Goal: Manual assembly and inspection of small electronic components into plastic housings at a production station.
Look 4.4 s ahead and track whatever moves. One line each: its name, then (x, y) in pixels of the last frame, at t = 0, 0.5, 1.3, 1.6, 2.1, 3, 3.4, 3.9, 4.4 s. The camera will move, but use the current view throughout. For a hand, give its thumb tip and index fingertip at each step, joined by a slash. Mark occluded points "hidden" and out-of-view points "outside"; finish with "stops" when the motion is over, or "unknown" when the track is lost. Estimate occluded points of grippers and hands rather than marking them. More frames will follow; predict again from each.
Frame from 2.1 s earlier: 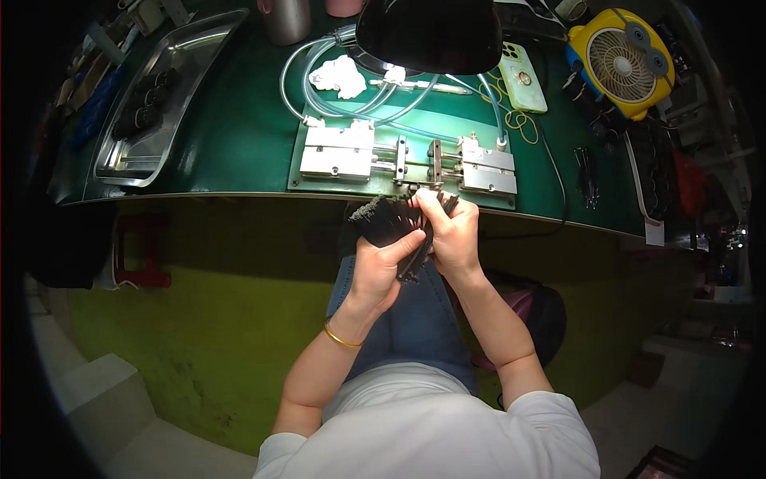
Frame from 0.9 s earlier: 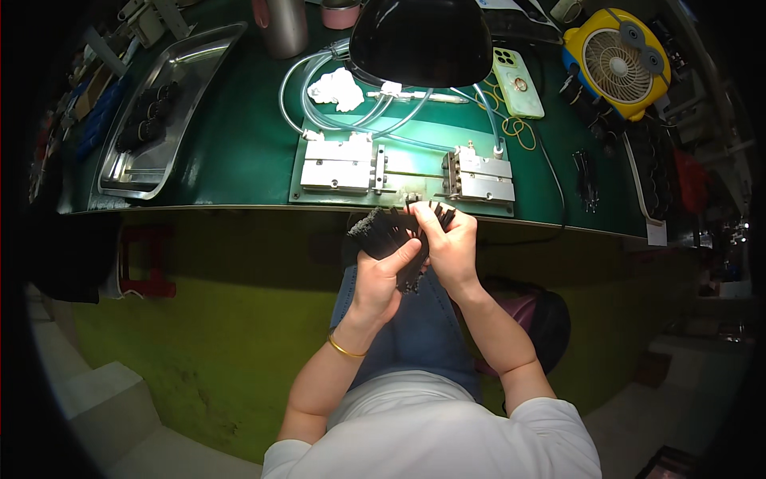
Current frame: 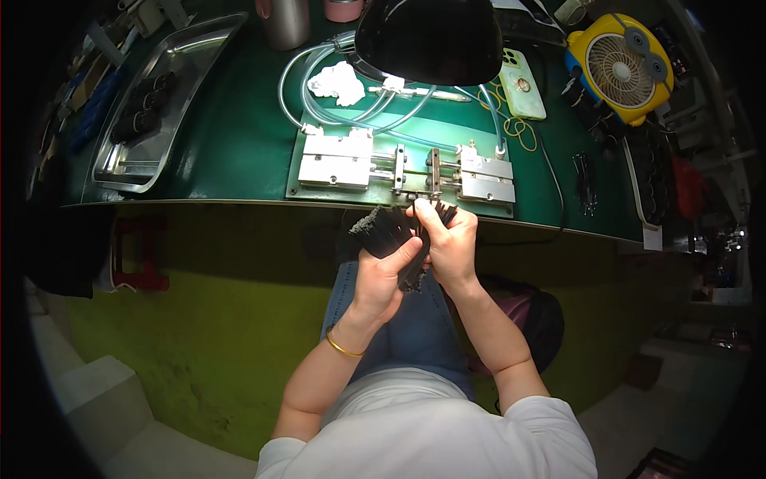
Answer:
large bundle of black wires: (390, 236) (386, 235) (384, 232) (384, 234) (383, 227) (411, 236) (408, 239) (402, 249) (391, 245)
left hand: (417, 241)/(416, 228) (414, 243)/(414, 234) (416, 238)/(414, 229) (416, 240)/(415, 231) (419, 233)/(416, 224) (432, 248)/(435, 242) (430, 245)/(433, 240) (422, 254)/(424, 252) (405, 254)/(408, 249)
right hand: (419, 203)/(409, 218) (419, 203)/(405, 212) (413, 207)/(405, 220) (416, 204)/(405, 214) (417, 196)/(408, 210) (441, 209)/(436, 227) (439, 212)/(434, 232) (431, 222)/(427, 236) (408, 222)/(411, 225)

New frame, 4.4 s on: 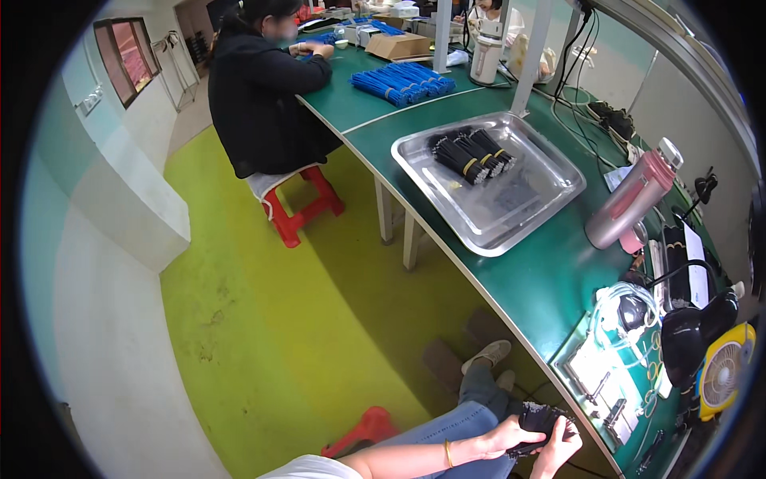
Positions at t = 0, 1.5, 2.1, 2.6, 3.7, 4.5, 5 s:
large bundle of black wires: (537, 423) (557, 420) stops
left hand: (543, 435)/(545, 432) (564, 435)/(572, 424) stops
right hand: (561, 417)/(557, 418) (587, 414)/(575, 415) (588, 413)/(576, 415) (587, 415)/(572, 429) (588, 412)/(575, 418) stops

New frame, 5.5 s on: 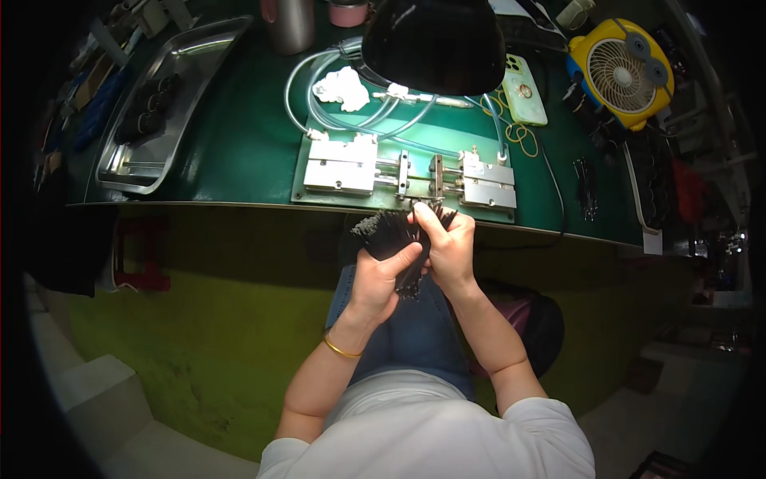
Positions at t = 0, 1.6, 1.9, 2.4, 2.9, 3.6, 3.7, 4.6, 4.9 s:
left hand: (420, 246)/(419, 231) (422, 253)/(422, 248) (424, 253)/(424, 248) (425, 252)/(427, 247) stops

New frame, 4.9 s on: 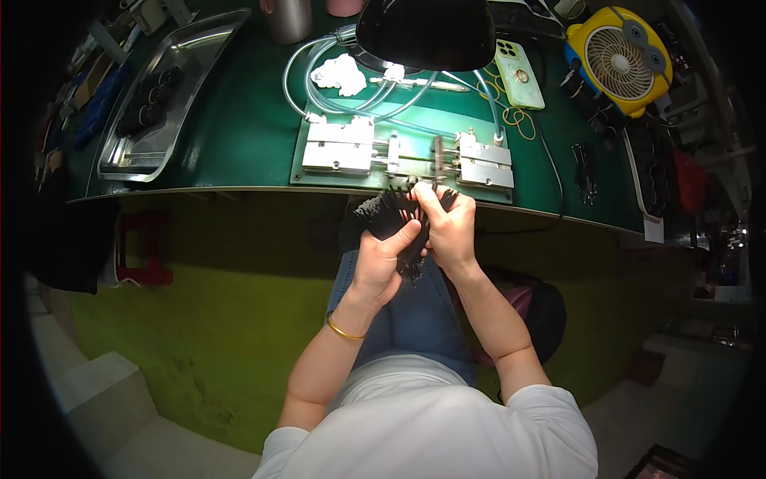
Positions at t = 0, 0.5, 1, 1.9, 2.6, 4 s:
left hand: (419, 224)/(419, 219) (415, 226)/(414, 224) (415, 226)/(414, 221) (418, 229)/(416, 226) (421, 226)/(417, 223) (424, 240)/(419, 242)
right hand: (420, 185)/(410, 203) (416, 191)/(405, 200) (418, 188)/(407, 198) (418, 192)/(409, 209) (421, 186)/(410, 200) (423, 211)/(417, 227)

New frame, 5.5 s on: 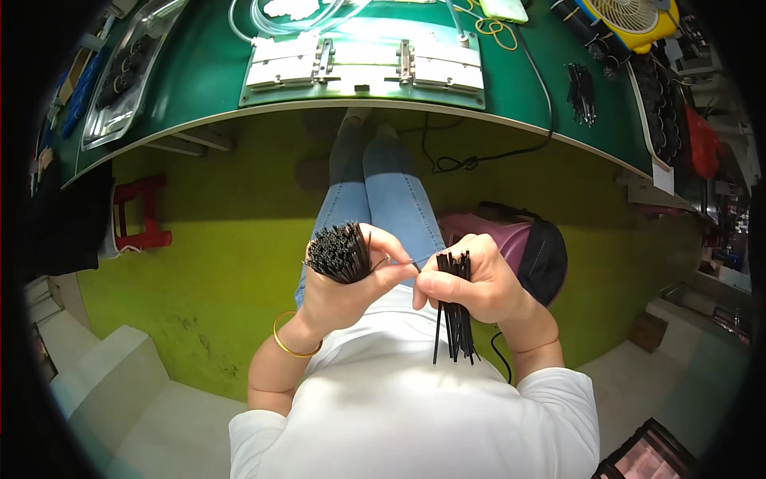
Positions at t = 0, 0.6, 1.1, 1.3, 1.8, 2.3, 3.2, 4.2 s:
large bundle of black wires: (340, 254) (341, 260) (372, 246) (387, 270) (389, 260) (382, 261) (382, 277) (358, 157)
small bunch of black wires: (455, 305) (454, 316) (577, 70) (579, 77) hidden hidden hidden hidden
left hand: (407, 273)/(396, 263) (407, 280)/(396, 273) (398, 257)/(398, 252) (405, 278)/(405, 278) (407, 273)/(409, 274) (399, 271)/(389, 254) (400, 293)/(400, 294) (385, 167)/(388, 157)
right hand: (424, 286)/(421, 305) (422, 297)/(419, 313) (560, 51)/(571, 72) (560, 62)/(580, 73) (379, 261)/(366, 253) (366, 239)/(361, 248) (365, 261)/(353, 250) (380, 127)/(374, 137)

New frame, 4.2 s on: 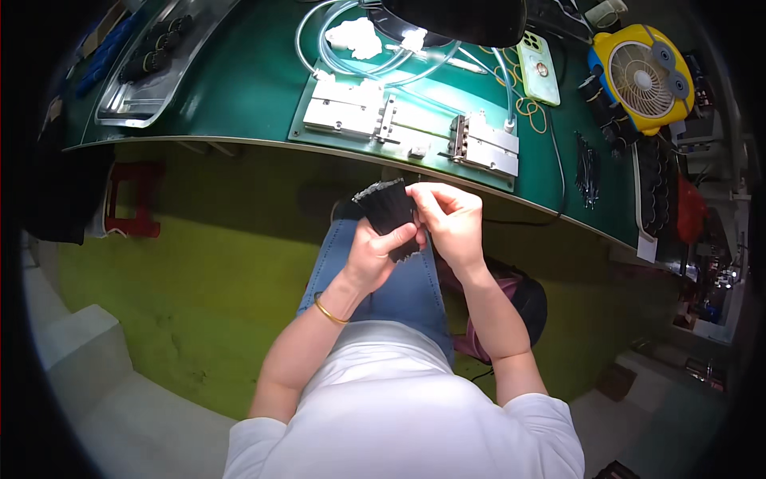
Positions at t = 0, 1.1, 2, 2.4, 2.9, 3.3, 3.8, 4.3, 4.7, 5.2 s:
large bundle of black wires: (389, 211) (380, 191) (376, 192) (380, 192) (378, 191) stops
left hand: (414, 225)/(416, 216) (410, 204)/(410, 193) (407, 206)/(409, 191) (410, 205)/(411, 191) (408, 203)/(409, 192) (409, 204)/(410, 189) (407, 205)/(409, 192) (407, 201)/(408, 187) (410, 201)/(411, 185) (407, 202)/(407, 191)
right hand: (416, 188)/(407, 196) (416, 160)/(402, 167) (405, 166)/(399, 177) (411, 165)/(404, 174) (418, 158)/(403, 167) (419, 157)/(404, 168) (416, 159)/(403, 176) (417, 157)/(403, 166) (416, 154)/(403, 170) (418, 157)/(402, 164)

